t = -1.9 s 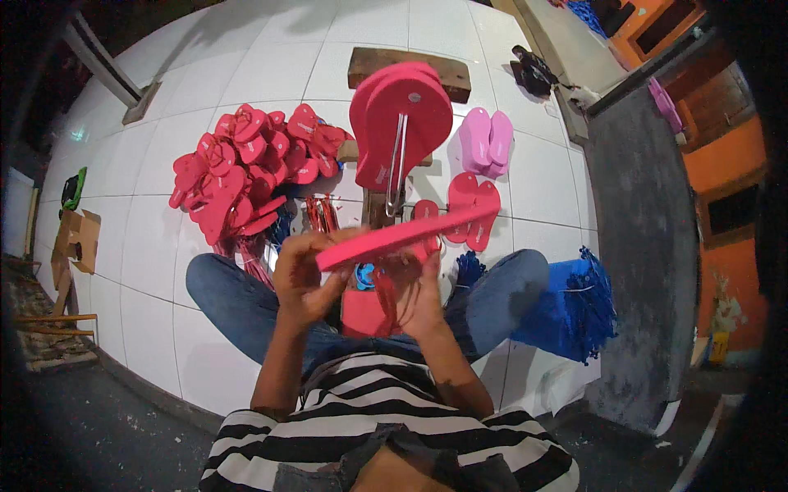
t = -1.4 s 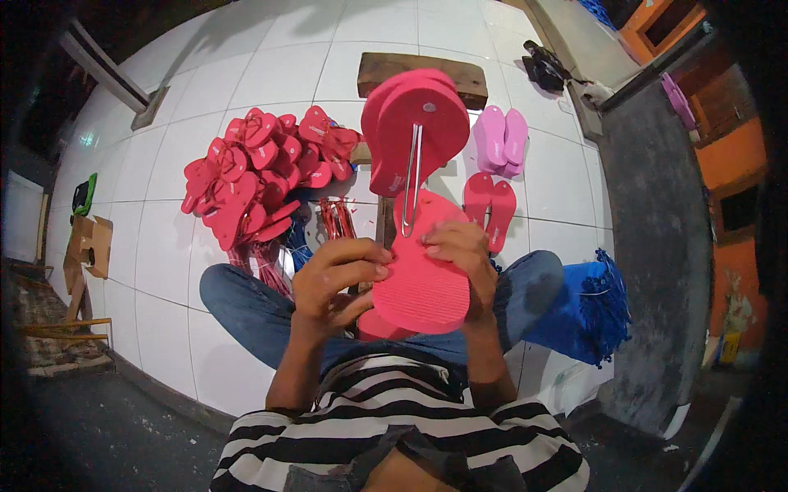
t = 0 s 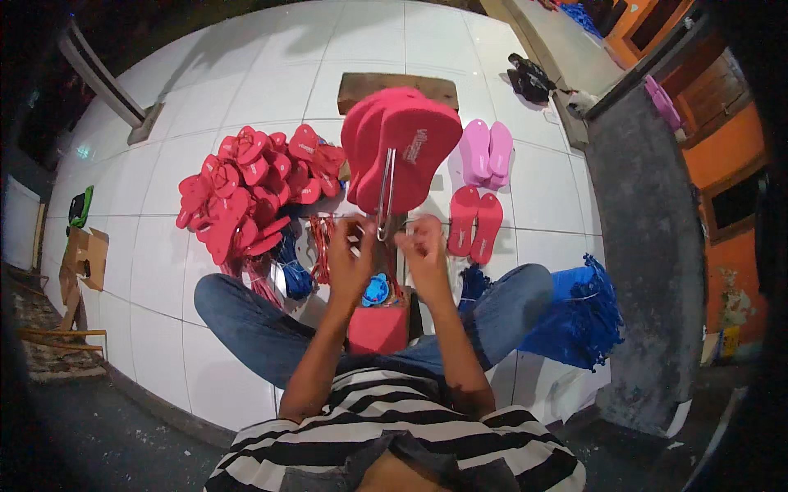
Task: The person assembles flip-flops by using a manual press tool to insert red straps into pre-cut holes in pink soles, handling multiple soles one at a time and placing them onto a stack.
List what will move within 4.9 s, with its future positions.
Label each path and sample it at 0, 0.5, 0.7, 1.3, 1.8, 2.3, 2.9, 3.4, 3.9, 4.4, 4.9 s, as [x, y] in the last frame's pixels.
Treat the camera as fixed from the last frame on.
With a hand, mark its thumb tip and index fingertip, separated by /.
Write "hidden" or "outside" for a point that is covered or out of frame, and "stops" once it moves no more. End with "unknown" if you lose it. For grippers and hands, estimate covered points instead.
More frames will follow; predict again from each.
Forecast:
pink flip-flop sole: [406, 154] [406, 154] [406, 154] [406, 154] [402, 152] [397, 167] [403, 183] [403, 191] [406, 241] [407, 265] [381, 304]
red flip-flop strap: [392, 261] [386, 261] [392, 238] [390, 262] [394, 268] [389, 228] [385, 273] [381, 312] [373, 331] [368, 372] [366, 351]
left hand: [368, 225]/[364, 224] [385, 278]/[384, 278] [342, 272]/[340, 268] [382, 271]/[381, 253] [390, 135]/[382, 96] [395, 176]/[381, 144] [381, 163]/[380, 145] [391, 162]/[401, 166] [397, 233]/[394, 216] [403, 253]/[394, 237] [369, 272]/[366, 267]
right hand: [396, 239]/[421, 219] [401, 299]/[400, 299] [442, 276]/[439, 271] [393, 274]/[387, 253] [388, 242]/[391, 240] [391, 217]/[388, 205] [402, 193]/[410, 149] [401, 188]/[401, 159] [396, 256]/[391, 216] [394, 261]/[400, 225] [377, 290]/[409, 258]

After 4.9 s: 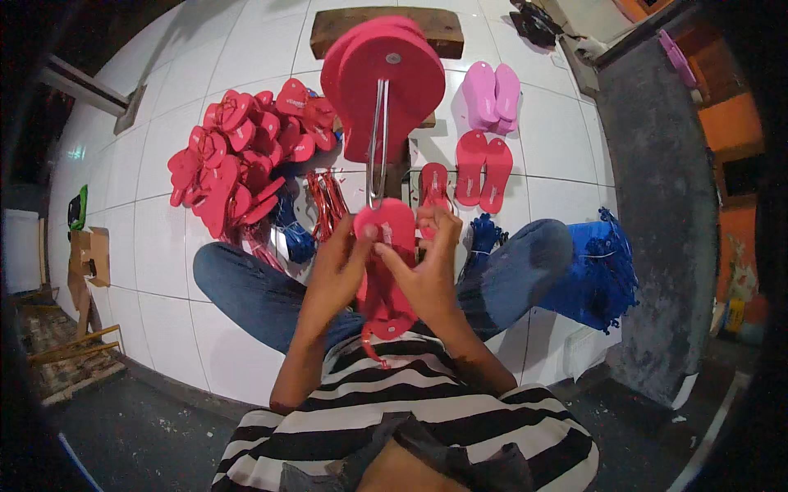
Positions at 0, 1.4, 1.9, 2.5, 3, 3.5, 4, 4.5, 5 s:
pink flip-flop sole: [388, 268] [360, 230] [359, 153] [372, 100] [372, 102] [372, 102] [377, 103] [367, 120] [356, 200]
red flip-flop strap: [373, 322] hidden [305, 301] [345, 225] [357, 207] [398, 189] [390, 172] [377, 177] hidden
left hand: [372, 235]/[369, 228] [374, 261]/[335, 232] [382, 133]/[318, 63] [363, 78]/[284, 35] [370, 247]/[381, 233] [351, 192]/[331, 166] [382, 84]/[345, 50] [372, 118]/[353, 90] [355, 193]/[324, 174]
right hand: [382, 254]/[416, 217] [398, 226]/[417, 212] [395, 191]/[410, 181] [408, 107]/[425, 103] [408, 252]/[403, 255] [426, 184]/[407, 191] [395, 174]/[391, 192] [412, 134]/[398, 106] [403, 193]/[389, 169]

